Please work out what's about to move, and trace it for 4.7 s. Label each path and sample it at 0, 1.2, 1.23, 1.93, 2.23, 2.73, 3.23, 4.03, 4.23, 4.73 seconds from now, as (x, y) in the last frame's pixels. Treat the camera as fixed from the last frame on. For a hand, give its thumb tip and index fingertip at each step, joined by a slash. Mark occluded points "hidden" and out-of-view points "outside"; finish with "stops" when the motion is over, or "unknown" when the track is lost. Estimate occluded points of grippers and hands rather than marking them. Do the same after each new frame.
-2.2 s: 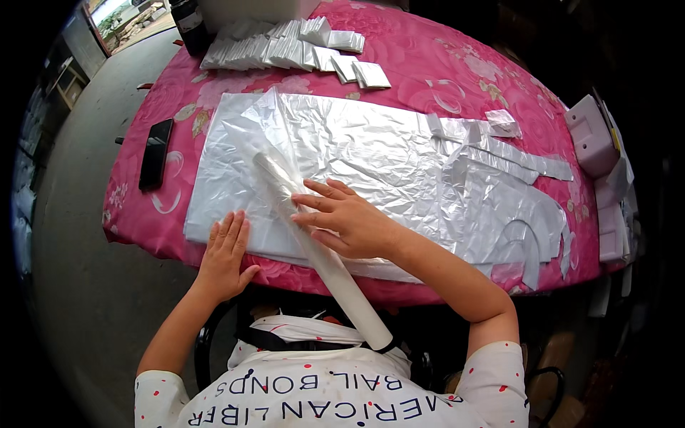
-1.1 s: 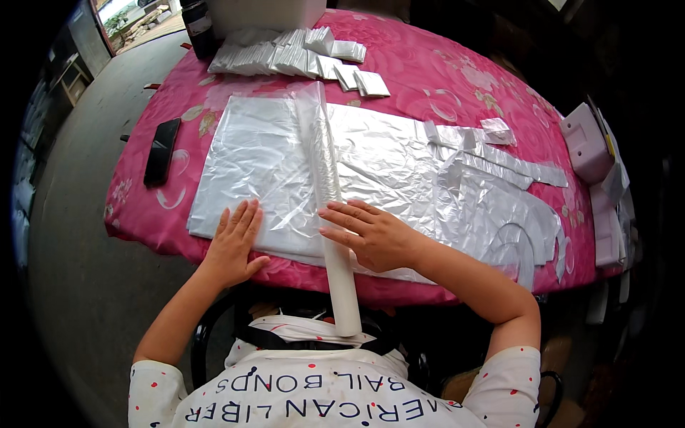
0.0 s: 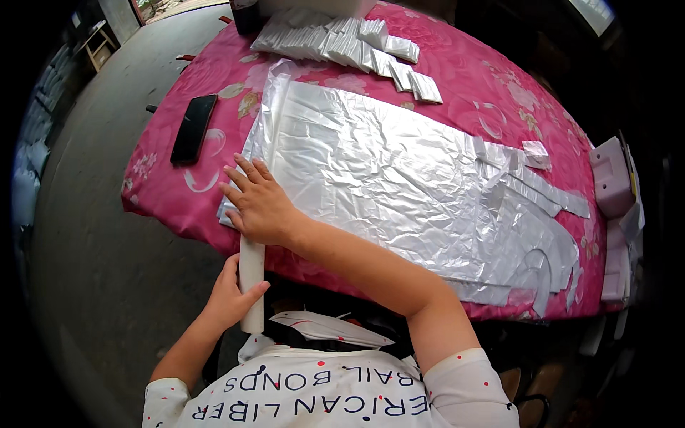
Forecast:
white plastic pipe: (257, 209) (387, 160) (386, 160) (377, 175) (365, 190) (377, 207) (387, 213) (374, 214) stops
translucent plastic bag: (268, 139) (397, 127) (395, 126) (403, 137) (385, 140) (371, 165) (370, 174) (363, 166) (363, 165) (355, 167)
left hand: (263, 284)/(248, 257) (340, 282)/(338, 255) (340, 282)/(338, 255) (339, 285)/(335, 257) (349, 270)/(344, 259) (350, 305)/(348, 281) (314, 334)/(323, 318) (314, 206)/(324, 161) (312, 216)/(316, 160) (286, 182)/(282, 142)
right hand: (231, 213)/(222, 182) (366, 209)/(355, 193) (370, 207)/(359, 192) (380, 196)/(382, 211) (382, 198)/(367, 210) (342, 259)/(342, 258) (316, 283)/(305, 258) (376, 230)/(379, 215) (368, 232)/(371, 214) (365, 234)/(367, 216)

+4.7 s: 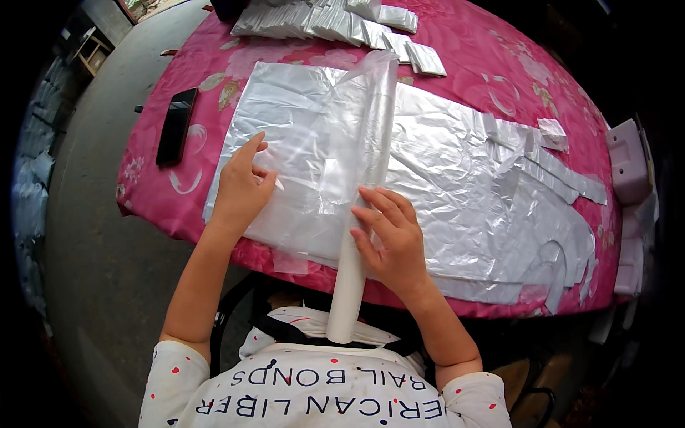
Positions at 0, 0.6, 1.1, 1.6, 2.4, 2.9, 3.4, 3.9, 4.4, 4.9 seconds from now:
translucent plastic bag: (345, 155) (348, 155) (348, 155) (345, 155) (344, 157) (349, 147) (345, 137) (344, 134) (346, 135) (347, 141)
left hand: (271, 175)/(263, 133) (332, 182)/(341, 137) (328, 200)/(334, 149) (290, 184)/(290, 158) (284, 225)/(303, 222) (326, 151)/(318, 143) (289, 91)/(281, 74) (305, 170)/(301, 121) (289, 121)/(280, 102) (256, 231)/(277, 204)
right hand: (357, 230)/(359, 211) (359, 233)/(359, 213) (358, 232)/(369, 191) (359, 238)/(369, 200) (358, 237)/(360, 210) (358, 237)/(360, 210) (356, 239)/(356, 210) (356, 240)/(356, 212) (357, 240)/(357, 212) (338, 209)/(344, 161)

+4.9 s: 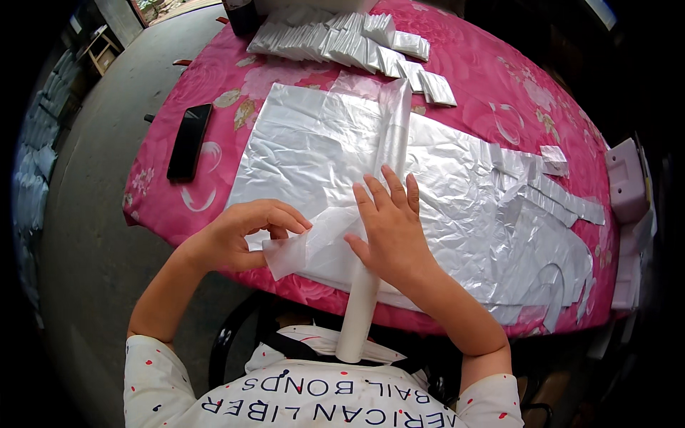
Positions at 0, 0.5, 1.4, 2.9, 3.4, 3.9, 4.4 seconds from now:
white plastic pipe: (375, 232) (378, 234) (378, 234) (378, 234) (378, 234) (377, 234) (359, 230)
left hand: (274, 255)/(299, 231) (267, 278)/(304, 248) (354, 104)/(344, 73) (363, 173)/(369, 164) (318, 228)/(336, 175) (326, 246)/(347, 191) (315, 246)/(331, 213)
right hand: (353, 235)/(361, 190) (317, 288)/(316, 247) (321, 261)/(332, 217) (334, 242)/(335, 208) (332, 247)/(338, 212) (377, 255)/(379, 220) (349, 282)/(344, 230)

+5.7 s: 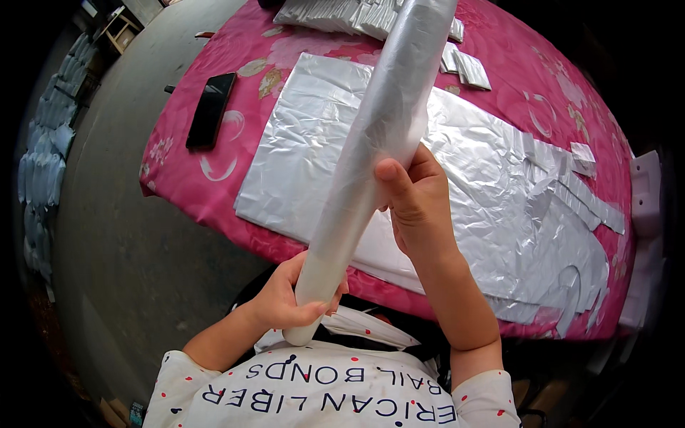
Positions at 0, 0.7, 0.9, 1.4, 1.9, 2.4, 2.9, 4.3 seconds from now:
white plastic pipe: (362, 166) (368, 163) (367, 164) (383, 140) (408, 148) (404, 154) (388, 164) (333, 246)
translucent plastic bag: (391, 102) (395, 117) (391, 118) (403, 110) (425, 119) (435, 125) (408, 130) (391, 184)
left hand: (328, 309)/(342, 265) (344, 307)/(345, 274) (345, 305)/(346, 271) (362, 282)/(342, 217) (370, 280)/(342, 212) (369, 291)/(336, 210) (365, 290)/(340, 211) (320, 279)/(324, 276)
right hand: (377, 163)/(380, 151) (369, 237)/(378, 237) (367, 239)/(375, 237) (382, 236)/(383, 210) (396, 231)/(391, 208) (388, 256)/(384, 237) (387, 249)/(383, 244) (358, 262)/(370, 225)

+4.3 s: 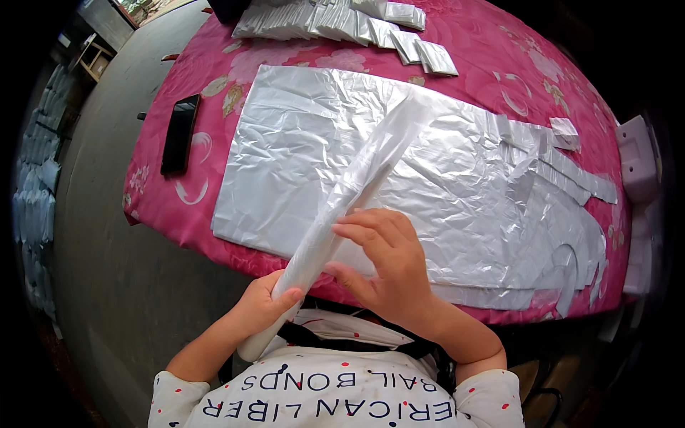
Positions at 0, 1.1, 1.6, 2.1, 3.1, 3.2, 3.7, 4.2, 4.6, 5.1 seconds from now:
white plastic pipe: (311, 255) (306, 276) (303, 274) (314, 281) (377, 221) (378, 222) (376, 227) (465, 141) (382, 222) (398, 119)
translucent plastic bag: (359, 187) (348, 222) (352, 217) (383, 210) (401, 186) (401, 185) (399, 182) (397, 194) (388, 196) (385, 202)
left hand: (301, 290)/(306, 286) (288, 312)/(290, 308) (275, 308)/(289, 317) (282, 327)/(293, 327) (366, 309)/(391, 260) (361, 319)/(388, 260) (366, 324)/(389, 273) (362, 312)/(390, 258) (369, 294)/(390, 270) (353, 303)/(380, 283)
right hand: (331, 270)/(337, 232) (401, 158)/(403, 154) (390, 156)/(395, 170) (440, 133)/(442, 141) (433, 115)/(434, 120) (433, 114)/(434, 118) (395, 254)/(390, 214) (475, 181)/(481, 146) (407, 234)/(390, 204) (419, 144)/(401, 113)

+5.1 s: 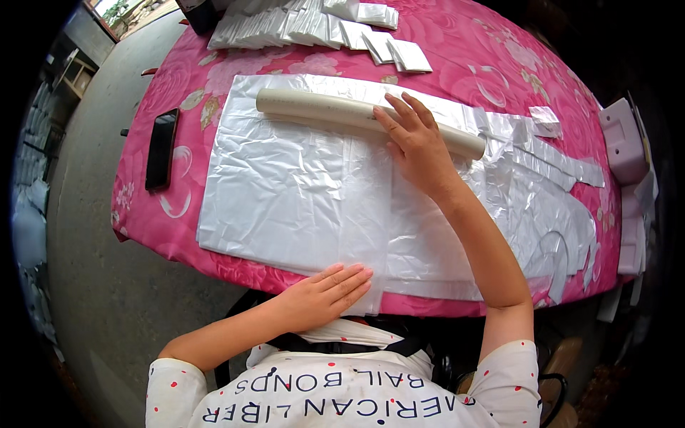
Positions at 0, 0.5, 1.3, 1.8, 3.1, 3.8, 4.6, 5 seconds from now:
translucent plastic bag: (366, 203) (365, 227) (374, 186) (373, 191) (357, 221) (362, 214) (348, 208) (349, 206)
left hand: (341, 306)/(366, 284) (336, 304)/(355, 288) (360, 218)/(349, 178) (374, 243)/(366, 193) (338, 259)/(356, 238) (340, 238)/(321, 181) (245, 225)/(213, 190) (340, 226)/(339, 180)
right hand: (396, 144)/(376, 114) (377, 269)/(354, 246) (387, 211)/(385, 215) (383, 217)/(391, 200) (383, 250)/(369, 235) (404, 195)/(405, 168) (442, 199)/(447, 174) (374, 216)/(366, 191)

